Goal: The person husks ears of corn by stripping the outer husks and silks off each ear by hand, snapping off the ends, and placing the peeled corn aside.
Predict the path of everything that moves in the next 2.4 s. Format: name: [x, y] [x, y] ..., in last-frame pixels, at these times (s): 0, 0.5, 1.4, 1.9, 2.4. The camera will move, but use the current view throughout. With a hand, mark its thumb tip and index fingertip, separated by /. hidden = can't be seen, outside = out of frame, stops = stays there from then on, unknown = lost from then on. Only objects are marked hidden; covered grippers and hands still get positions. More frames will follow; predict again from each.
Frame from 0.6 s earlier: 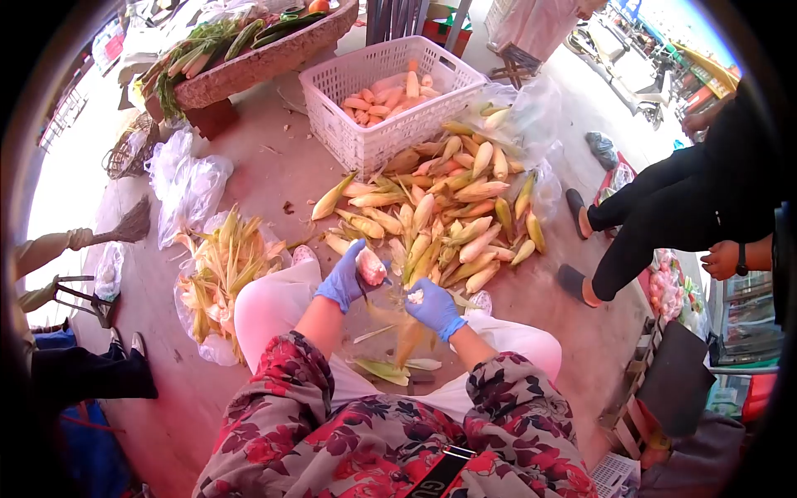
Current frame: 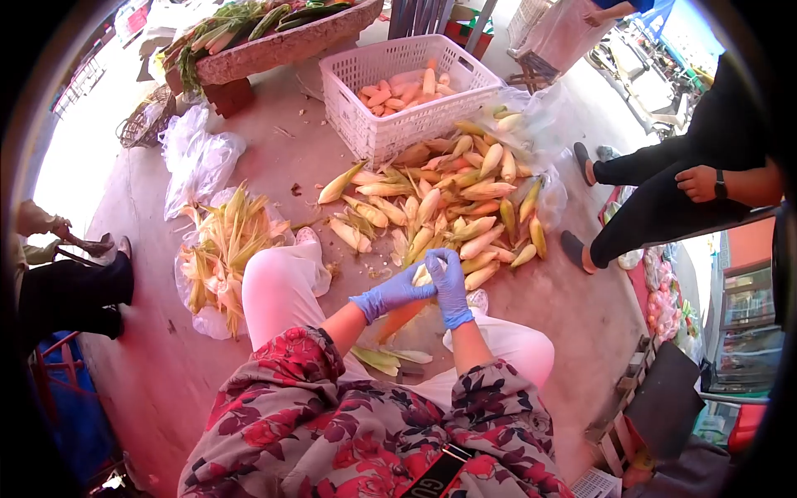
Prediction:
peeled pale ear of corn: [421, 278] [147, 210] hidden hidden hidden
ear of corn in yellow-green husk: [420, 244] [420, 244] [420, 252] [396, 232] [412, 330]
left hand: [436, 286]/[441, 264] [168, 215]/[147, 211] [367, 221]/[362, 199] [397, 198]/[388, 188] [406, 275]/[406, 264]
right hand: [429, 259]/[430, 253] [442, 272]/[435, 265] [419, 248]/[435, 254] [388, 227]/[411, 227] [418, 294]/[422, 276]

